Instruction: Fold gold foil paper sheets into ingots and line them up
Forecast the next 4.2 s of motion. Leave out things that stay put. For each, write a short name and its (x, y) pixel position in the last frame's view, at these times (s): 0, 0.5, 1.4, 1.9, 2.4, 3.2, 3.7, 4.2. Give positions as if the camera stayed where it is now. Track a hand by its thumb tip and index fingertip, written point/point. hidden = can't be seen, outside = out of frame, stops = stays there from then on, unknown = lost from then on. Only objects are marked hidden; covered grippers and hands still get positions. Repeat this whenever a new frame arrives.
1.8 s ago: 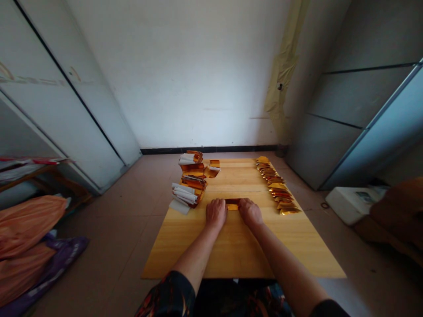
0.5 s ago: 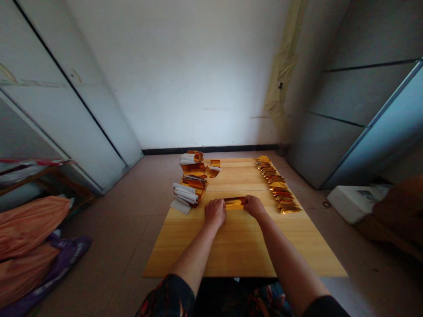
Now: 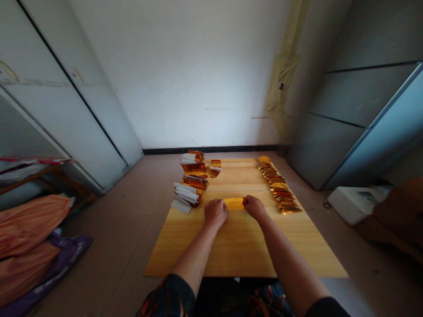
gold foil paper sheet: (235, 203) (236, 204) (237, 207) (236, 207) (236, 207) (236, 211) stops
left hand: (224, 206)/(224, 207) (227, 210)/(227, 207) (226, 212)/(227, 208) (226, 212)/(226, 203) (226, 212)/(229, 207) (224, 219)/(228, 217) (229, 215)/(227, 218) (228, 215)/(234, 216)
right hand: (248, 205)/(243, 205) (246, 207)/(243, 205) (248, 212)/(248, 205) (248, 212)/(249, 209) (248, 212)/(243, 209) (248, 217)/(245, 218) (246, 214)/(245, 217) (247, 211)/(249, 212)

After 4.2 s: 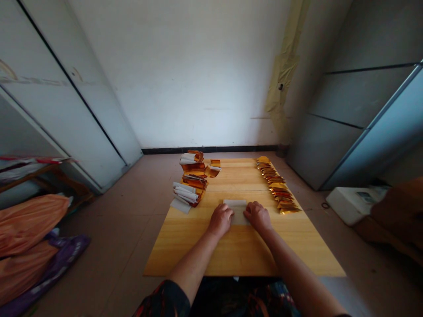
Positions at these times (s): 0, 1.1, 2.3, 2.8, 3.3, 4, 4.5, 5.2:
left hand: (228, 215)/(234, 216) (230, 215)/(233, 209) (231, 217)/(235, 213) (236, 226)/(237, 217) (239, 223)/(238, 221) (237, 227)/(240, 222) (236, 227)/(241, 222) (235, 228)/(241, 225)
right hand: (247, 211)/(248, 212) (238, 212)/(237, 212) (246, 218)/(241, 217) (247, 226)/(243, 220) (244, 220)/(243, 221) (244, 216)/(243, 218) stops

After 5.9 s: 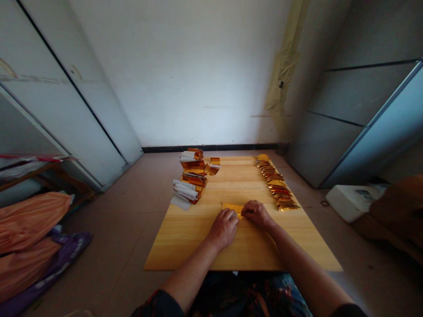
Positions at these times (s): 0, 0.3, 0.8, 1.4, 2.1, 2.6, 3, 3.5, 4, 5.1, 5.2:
gold foil paper sheet: (237, 210) (237, 210) (237, 211) (237, 211) (231, 209) (228, 207) stops
left hand: (234, 225)/(240, 223) (234, 225)/(240, 224) (234, 226)/(239, 225) (234, 225)/(239, 225) (227, 214)/(230, 214) (226, 215)/(228, 221) (230, 223)/(229, 221) (230, 219)/(229, 222) (226, 228)/(230, 225) (225, 227)/(229, 224) (226, 229)/(231, 220)
right hand: (244, 212)/(242, 215) (244, 213)/(241, 216) (244, 219)/(239, 218) (246, 214)/(242, 213) (237, 219)/(234, 223) (235, 220)/(232, 221) (238, 219)/(233, 221) (236, 218)/(231, 217) (234, 218)/(232, 217) (231, 214)/(233, 214) (231, 213)/(233, 214)

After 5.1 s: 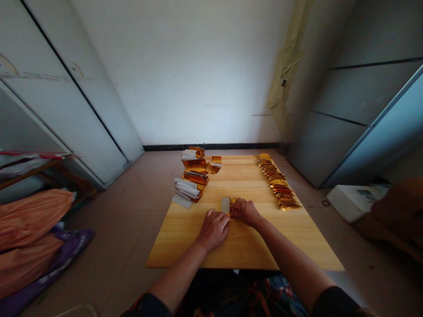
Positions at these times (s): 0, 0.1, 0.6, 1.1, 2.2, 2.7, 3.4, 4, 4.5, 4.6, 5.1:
left hand: (226, 226)/(230, 223) (227, 228)/(233, 219) (229, 229)/(232, 224) (229, 228)/(233, 224) (222, 214)/(223, 218) (226, 218)/(224, 218) (225, 215)/(223, 218) (225, 215)/(224, 217) (226, 220)/(228, 218) (226, 220)/(228, 217) (226, 222)/(232, 216)
right hand: (232, 212)/(234, 213) (232, 212)/(234, 213) (233, 213)/(235, 212) (237, 211)/(233, 209) (233, 219)/(234, 222) (234, 220)/(235, 222) (234, 219)/(235, 221) (241, 219)/(236, 215) (240, 213)/(238, 215) (239, 212)/(239, 214) (236, 211)/(238, 211)

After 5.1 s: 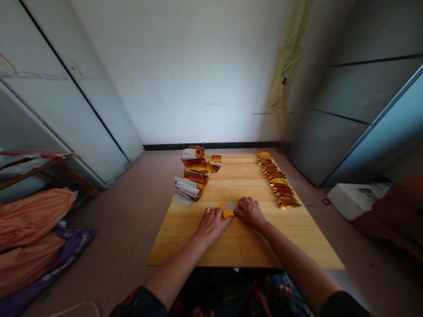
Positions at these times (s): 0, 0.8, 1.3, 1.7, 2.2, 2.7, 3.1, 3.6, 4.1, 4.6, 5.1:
right hand: (236, 210)/(238, 210) (236, 210)/(239, 210) (240, 208)/(240, 208) (242, 209)/(240, 206) (241, 210)/(237, 205) (239, 221)/(239, 220) (242, 220)/(238, 217) (239, 216)/(239, 220) (240, 220)/(237, 213) (236, 217)/(235, 222) (238, 221)/(232, 219)

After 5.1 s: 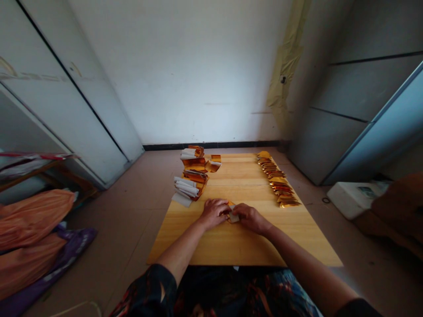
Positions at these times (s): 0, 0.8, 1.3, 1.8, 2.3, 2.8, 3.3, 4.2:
gold foil paper sheet: (232, 212) (230, 212) (229, 212) (229, 213) (231, 212) (231, 212) (233, 210) (238, 205)
left hand: (229, 217)/(231, 211) (229, 220)/(231, 211) (230, 220)/(231, 211) (230, 219)/(230, 210) (231, 220)/(231, 215) (230, 219)/(231, 215) (234, 217)/(233, 212) (234, 207)/(233, 210)
right hand: (238, 220)/(232, 218) (236, 217)/(234, 220) (234, 215)/(233, 215) (234, 215)/(234, 214) (235, 215)/(237, 211) (239, 212)/(238, 209) (238, 218)/(232, 220) (243, 213)/(242, 211)

